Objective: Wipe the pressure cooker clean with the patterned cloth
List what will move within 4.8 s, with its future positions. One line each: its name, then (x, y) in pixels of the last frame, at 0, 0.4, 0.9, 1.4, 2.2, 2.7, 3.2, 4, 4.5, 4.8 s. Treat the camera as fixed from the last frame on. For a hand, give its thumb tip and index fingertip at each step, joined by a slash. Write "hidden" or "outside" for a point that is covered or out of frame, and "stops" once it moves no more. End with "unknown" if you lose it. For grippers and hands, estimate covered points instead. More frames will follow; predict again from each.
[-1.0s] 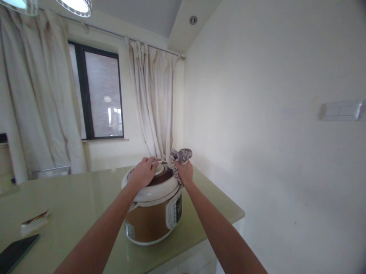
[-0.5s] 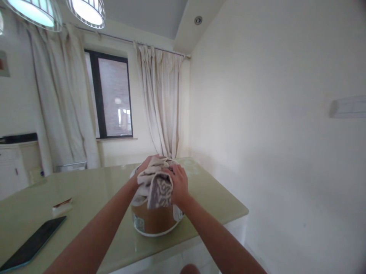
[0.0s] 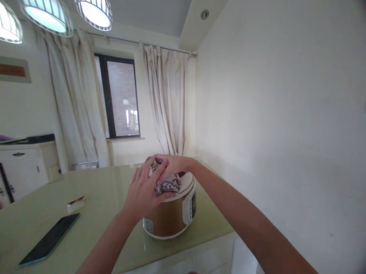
gray and white patterned cloth: (166, 180) (150, 169) (144, 166) (129, 199) (161, 191) (142, 162) (134, 222) (182, 214) (153, 186) (142, 167)
left hand: (171, 190)/(165, 163) (151, 170)/(147, 168) (151, 160)/(150, 159) (134, 190)/(133, 192) (164, 185)/(167, 177) (145, 158)/(142, 161) (136, 214)/(135, 215) (181, 225)/(191, 217) (152, 176)/(149, 172) (145, 160)/(143, 163)
right hand: (155, 179)/(147, 163) (161, 156)/(162, 162) (163, 154)/(161, 160) (159, 157)/(160, 159) (160, 154)/(162, 160) (156, 159)/(161, 160) stops

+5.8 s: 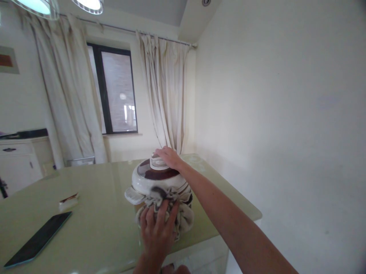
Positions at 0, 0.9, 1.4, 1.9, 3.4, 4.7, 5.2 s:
gray and white patterned cloth: (167, 209) (155, 191) (143, 200) (133, 208) hidden (187, 190) (183, 180)
brown and white pressure cooker body: (163, 208) (163, 208) (163, 208) (163, 208) (163, 208) (167, 222) (170, 224)
white and maroon pressure cooker lid: (160, 174) (160, 174) (160, 174) (160, 174) (160, 174) (159, 180) (159, 182)
left hand: (169, 214)/(177, 204) (149, 186)/(150, 178) unknown
right hand: (156, 149)/(153, 156) (153, 155)/(151, 158) (150, 155)/(153, 159) (149, 156)/(154, 159) unknown

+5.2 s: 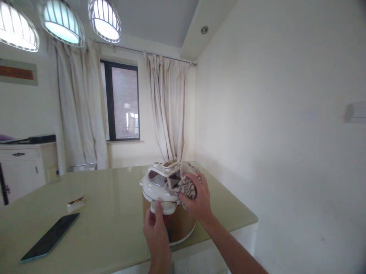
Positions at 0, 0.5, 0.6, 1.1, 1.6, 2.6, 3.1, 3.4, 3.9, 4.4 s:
gray and white patterned cloth: (184, 182) (146, 178) (156, 180) (144, 185) (138, 185) (137, 201) (141, 191) (142, 192) (142, 194) (182, 190)
left hand: (159, 202)/(162, 206) (156, 184)/(142, 165) (162, 181)/(152, 167) (152, 173)/(152, 167) (143, 174)/(141, 174) (140, 182)/(144, 184) (147, 170)/(147, 169) unknown

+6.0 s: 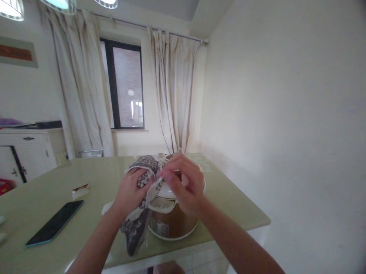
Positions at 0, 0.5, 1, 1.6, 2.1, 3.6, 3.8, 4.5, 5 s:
gray and white patterned cloth: (142, 194) (145, 189) (148, 192) (168, 211) (180, 222) (129, 223) (114, 216) stops
brown and white pressure cooker body: (173, 218) (173, 218) (173, 218) (173, 218) (173, 218) (173, 218) (173, 218) (174, 214) (170, 206)
white and maroon pressure cooker lid: (173, 181) (173, 181) (173, 181) (173, 181) (173, 181) (173, 181) (173, 181) (171, 175) (169, 170)

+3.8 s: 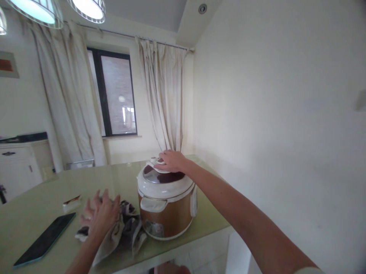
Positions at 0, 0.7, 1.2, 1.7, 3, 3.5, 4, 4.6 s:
brown and white pressure cooker body: (168, 217) (167, 213) (163, 207) (163, 207) (162, 182) (159, 170) stops
white and maroon pressure cooker lid: (166, 177) (162, 177) (161, 172) (160, 174) hidden (193, 204) (176, 209) (175, 207)
left hand: (119, 197)/(113, 190) (161, 199)/(134, 186) (148, 191)/(135, 179) (148, 191)/(135, 178) (178, 199)/(182, 184) (159, 185)/(159, 176) (176, 236)/(178, 228) (160, 226)/(160, 212)
right hand: (155, 166)/(161, 160) (156, 168)/(161, 166) (152, 164)/(156, 162) (149, 159)/(157, 156) unknown

